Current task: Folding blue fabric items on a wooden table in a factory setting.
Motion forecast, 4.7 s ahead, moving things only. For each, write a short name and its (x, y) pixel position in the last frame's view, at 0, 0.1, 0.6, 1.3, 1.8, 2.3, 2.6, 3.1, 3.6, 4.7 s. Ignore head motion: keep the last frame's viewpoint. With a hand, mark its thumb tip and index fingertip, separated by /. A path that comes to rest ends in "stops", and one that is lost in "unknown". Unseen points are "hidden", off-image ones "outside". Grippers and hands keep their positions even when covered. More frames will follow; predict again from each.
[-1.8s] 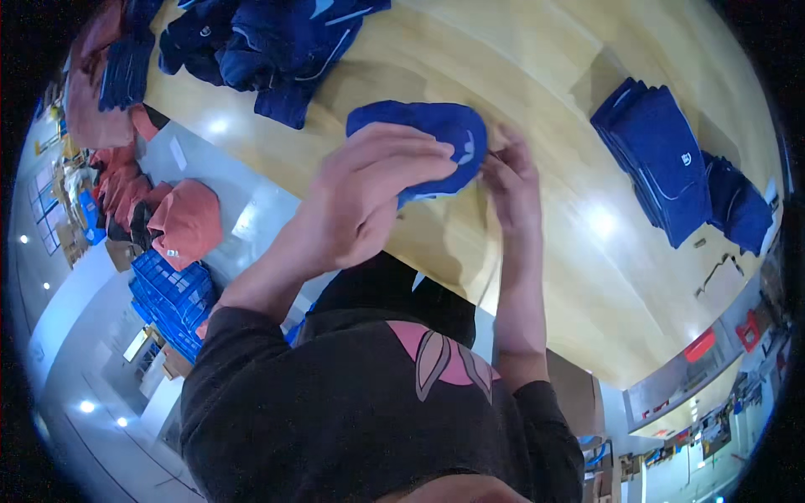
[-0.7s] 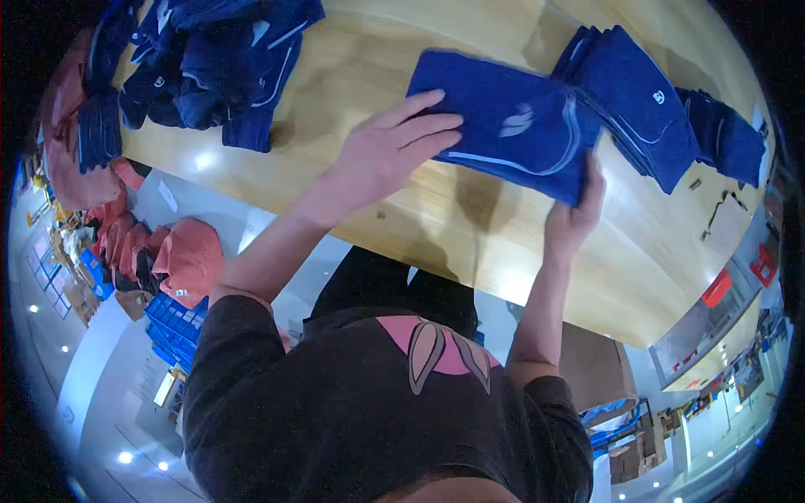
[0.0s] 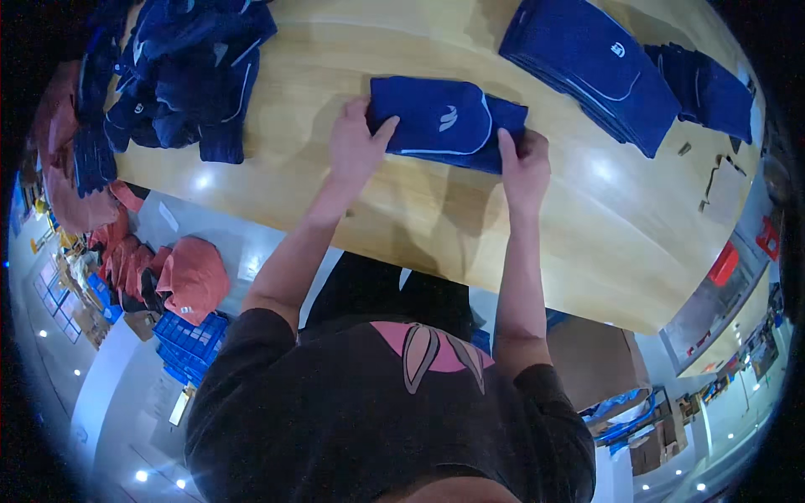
navy fabric sleeve with wing logo: (447, 122) (451, 124) (639, 72) (597, 67) (607, 69) stops
navy fabric sleeve with round logo: hidden hidden hidden hidden (194, 88) (309, 78) (344, 65) (407, 190) (389, 190) (395, 110)
left hand: (390, 122)/(371, 104) (397, 121)/(379, 108) (577, 15)/outside (618, 81)/(623, 40) (212, 89)/(176, 85) (388, 153)/(383, 146) (315, 102)/(294, 87) (365, 192)/(378, 177) (333, 204)/(340, 188) (352, 137)/(345, 122)
right hand: (506, 137)/(520, 134) (506, 135)/(520, 132) (688, 140)/(691, 141) (622, 77)/(639, 59) (617, 140)/(625, 124) (490, 145)/(482, 133) (467, 146)/(464, 131) (450, 134)/(445, 120) (461, 207)/(447, 199) (576, 200)/(582, 201)

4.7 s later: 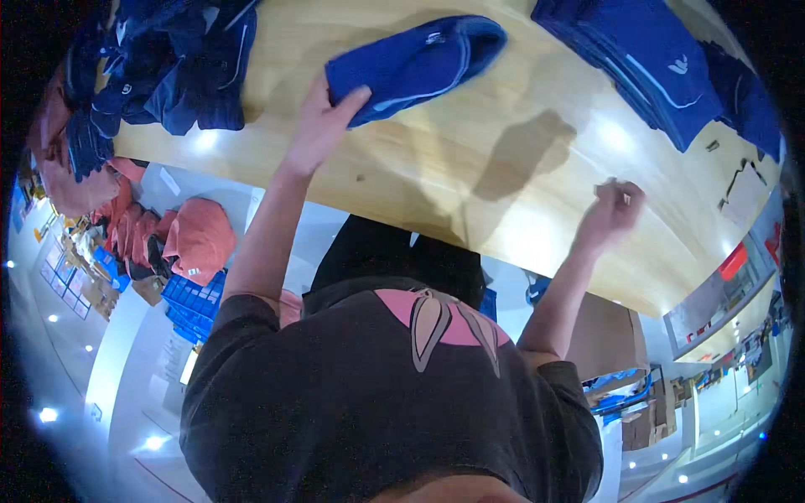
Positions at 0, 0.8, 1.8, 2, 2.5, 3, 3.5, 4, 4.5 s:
navy fabric sleeve with round logo: (415, 68) (450, 72) (482, 129) (488, 126) (482, 121) (448, 107) (492, 131) (496, 124) (679, 59)
left hand: (367, 96)/(359, 79) (304, 87)/(318, 62) (304, 72)/(315, 65) (311, 75)/(325, 69) (288, 69)/(300, 63) (300, 77)/(300, 62) (492, 180)/(514, 158) (442, 88)/(421, 76) outside
right hand: (603, 183)/(610, 185) (574, 113)/(581, 106) (642, 215)/(640, 217) (640, 201)/(634, 196) (614, 220)/(614, 224) (484, 172)/(497, 154) (542, 194)/(544, 187) (547, 149)/(561, 145) (713, 118)/(720, 125)

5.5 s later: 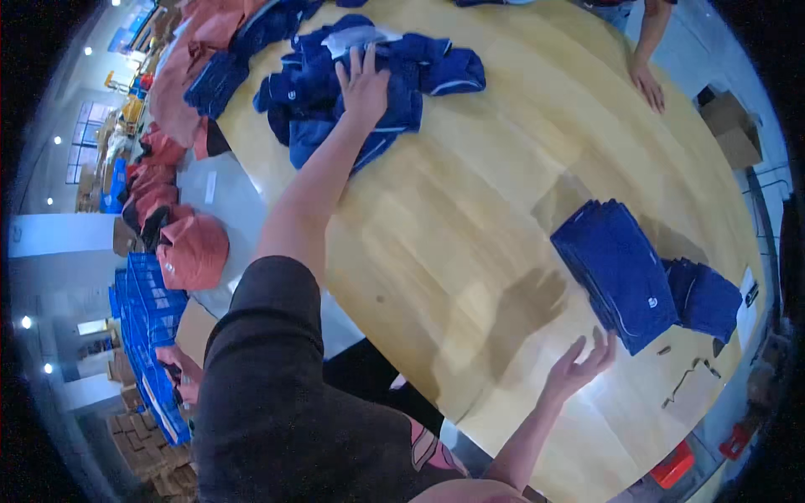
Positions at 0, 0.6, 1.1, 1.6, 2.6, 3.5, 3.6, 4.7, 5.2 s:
blue fabric sleeve with light blue panel: (387, 91) (491, 255) (497, 281) (527, 314) (560, 315) (616, 266) (620, 265) (622, 283) (622, 283)
blue fabric sleeve with light blue end: hidden hidden hidden hidden hidden hidden hidden (476, 289) (511, 318)
left hand: (381, 81)/(385, 71) (438, 282)/(454, 279) (514, 255)/(531, 225) (477, 256)/(496, 241) (520, 248)/(517, 235) (617, 236)/(623, 207) (597, 207)/(600, 176) (449, 244)/(454, 223) (465, 282)/(487, 286)
right hand: (584, 343)/(596, 329) (526, 332)/(532, 322) (500, 278)/(521, 280) (556, 398)/(577, 378) (595, 357)/(602, 362) (635, 279)/(651, 262) (644, 306)/(660, 295) (483, 329)/(493, 321) (510, 362)/(520, 360)

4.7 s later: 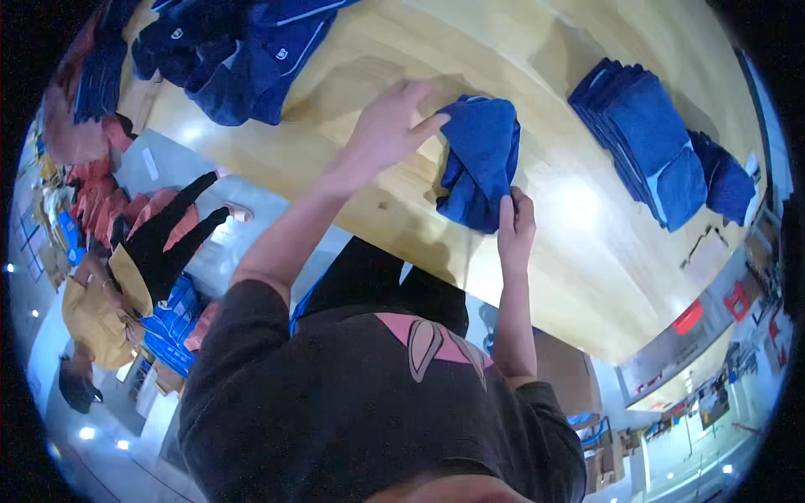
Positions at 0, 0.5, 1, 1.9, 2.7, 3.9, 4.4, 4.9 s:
blue fabric sleeve with light blue end: (481, 161) (547, 206) (528, 171) (563, 196) (529, 211) (499, 153) (515, 163) (549, 191)
left hand: (442, 124)/(440, 95) (488, 179)/(517, 181) (471, 169)/(463, 122) (503, 171)/(529, 138) (432, 112)/(442, 118) (379, 85)/(410, 75) (384, 76)/(409, 82) (554, 182)/(564, 161)
right hand: (500, 206)/(508, 193) (541, 243)/(553, 241) (526, 210)/(547, 193) (580, 241)/(591, 223) (606, 279)/(613, 259) (501, 175)/(513, 153) (471, 167)/(485, 139) (557, 238)/(564, 226)

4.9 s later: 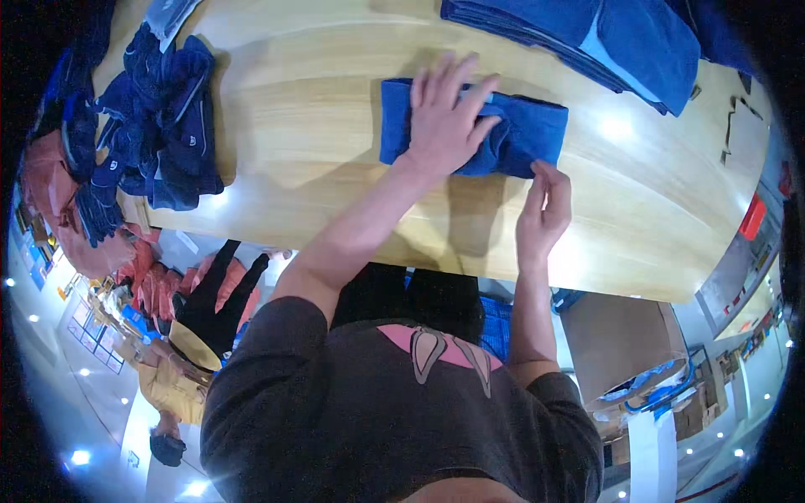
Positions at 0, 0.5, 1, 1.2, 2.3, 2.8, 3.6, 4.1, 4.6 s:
blue fabric sleeve with light blue end: (475, 130) (505, 140) hidden hidden (576, 13) (707, 201) (749, 140) stops
stack of folded navy fabric sleeves: (572, 45) (572, 45) (572, 45) (572, 45) (546, 3) (674, 161) (724, 119) stops
blue fabric sleeve with pale seam: hidden hidden hidden hidden hidden hidden (159, 80) (177, 99) (420, 158)
left hand: (495, 113)/(492, 83) (395, 98)/(364, 72) (397, 52)/(367, 29) outside outside (607, 167)/(588, 100) (386, 20)/outside (282, 82)/(276, 80) (361, 124)/(345, 99)
right hand: (534, 179)/(536, 161) (539, 148)/(576, 133) (642, 162)/(661, 153) (686, 69)/(696, 65) (671, 96)/(683, 87) (676, 182)/(673, 163) (664, 149)/(675, 141) (600, 132)/(595, 122) (488, 154)/(510, 134)

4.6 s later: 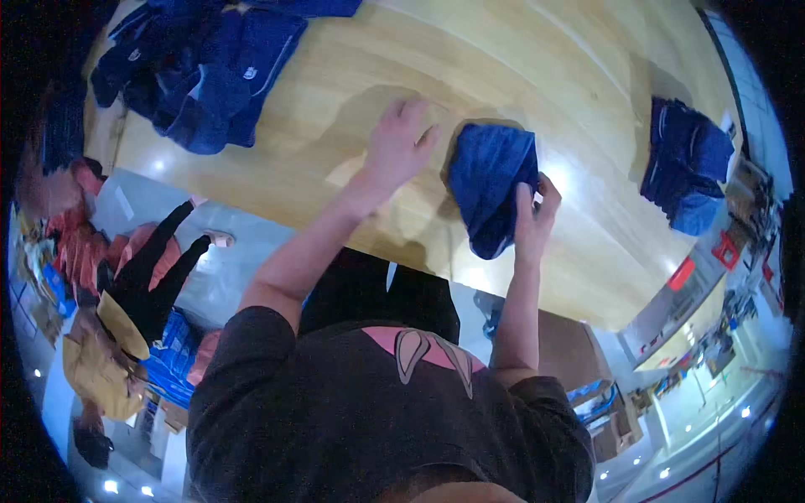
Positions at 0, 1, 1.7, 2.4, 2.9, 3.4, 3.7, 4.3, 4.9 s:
blue fabric sleeve with pale seam: (493, 182) (545, 186) (513, 188) (512, 137) (504, 129) (549, 98) (558, 109) (548, 97) (548, 97)
navy fabric sleeve with light piping: hidden hidden outside outside outside outside outside (406, 93) (434, 143)
left hand: (440, 134)/(431, 106) (460, 143)/(480, 124) (435, 145)/(433, 135) (435, 137)/(435, 127) (464, 139)/(457, 104) outside (419, 61)/(412, 55) (364, 80)/(365, 55) (376, 90)/(372, 73)
right hand: (524, 193)/(538, 182) (566, 198)/(579, 180) (552, 192)/(555, 183) (562, 167)/(568, 150) (519, 136)/(541, 104) (534, 97)/(553, 72) (548, 113)/(567, 91) (453, 137)/(451, 109) (514, 179)/(517, 166)

